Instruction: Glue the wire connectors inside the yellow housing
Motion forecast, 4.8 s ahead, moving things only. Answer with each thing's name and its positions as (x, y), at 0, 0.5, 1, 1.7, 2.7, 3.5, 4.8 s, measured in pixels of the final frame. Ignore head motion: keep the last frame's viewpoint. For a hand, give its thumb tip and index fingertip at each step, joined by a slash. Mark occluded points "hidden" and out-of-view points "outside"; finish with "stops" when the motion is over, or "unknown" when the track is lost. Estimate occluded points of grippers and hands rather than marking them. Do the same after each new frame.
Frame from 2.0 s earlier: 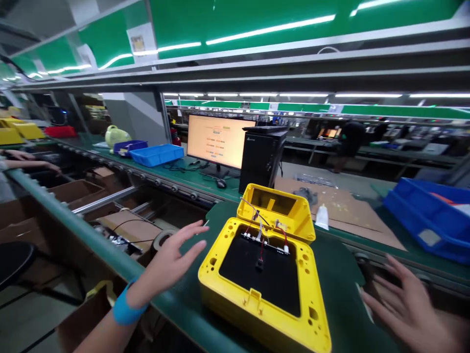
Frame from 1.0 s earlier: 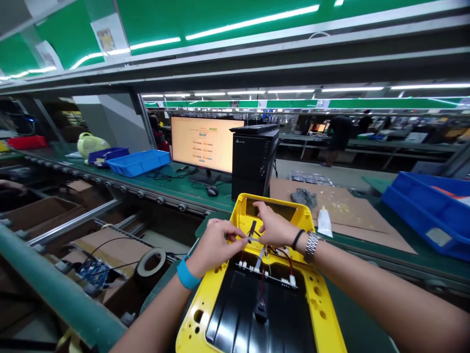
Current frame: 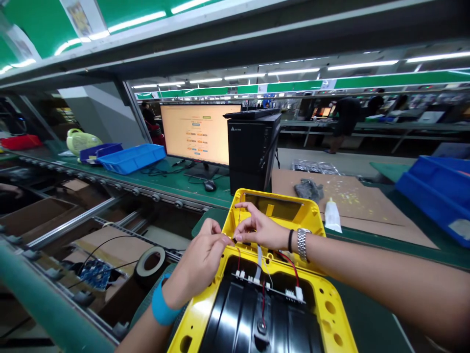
yellow and white glue tube: (332, 215) (332, 215) (332, 215) (332, 215) (332, 215) (332, 215) (376, 200)
left hand: (223, 235)/(233, 251) (221, 236)/(229, 254) (224, 239)/(225, 261) (243, 246)/(246, 243) (275, 247)/(277, 244) (279, 260)/(272, 256) (290, 262)/(288, 276)
right hand: (235, 241)/(235, 210) (231, 248)/(231, 210) (228, 247)/(235, 206) (290, 232)/(293, 199) (298, 257)/(276, 248) (339, 236)/(332, 222) (364, 196)/(359, 189)

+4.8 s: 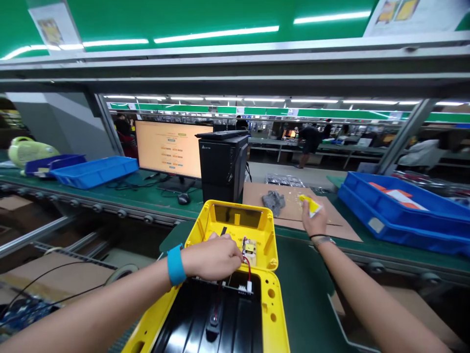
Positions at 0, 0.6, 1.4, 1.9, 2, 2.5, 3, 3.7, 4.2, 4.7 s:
yellow plastic housing with hinged lid: (219, 292) (227, 298) (234, 299) (234, 298) (234, 298) (233, 299) (233, 298) (227, 300) stops
yellow and white glue tube: (311, 205) (251, 205) (238, 212) (237, 212) (236, 212) (234, 213) (228, 219) (322, 304) (317, 302) (320, 301)
left hand: (242, 260)/(241, 273) (190, 227)/(198, 219) (196, 237)/(203, 226) (196, 237)/(203, 226) (196, 237)/(203, 226) (196, 237)/(203, 226) (194, 236)/(203, 226) (196, 237)/(205, 229) stops
right hand: (306, 203)/(304, 197) (236, 206)/(250, 218) (226, 217)/(235, 222) (225, 217)/(234, 222) (225, 217)/(234, 222) (223, 217)/(233, 222) (226, 222)/(228, 222) (284, 282)/(277, 280) stops

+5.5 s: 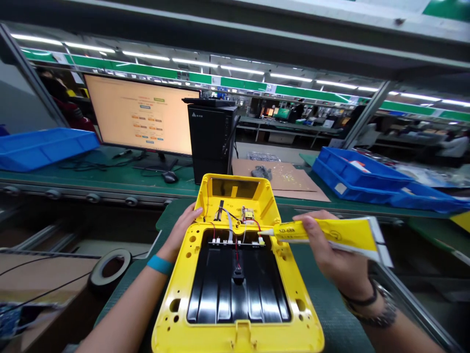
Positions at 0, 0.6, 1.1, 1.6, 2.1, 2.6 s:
yellow and white glue tube: (329, 234) (286, 223) (285, 223) (286, 223) (306, 223) (301, 183)
right hand: (304, 219)/(297, 222) (259, 218)/(255, 215) (258, 219)/(255, 217) (260, 221)/(258, 217) (279, 212)/(271, 211) (297, 178)/(294, 182)

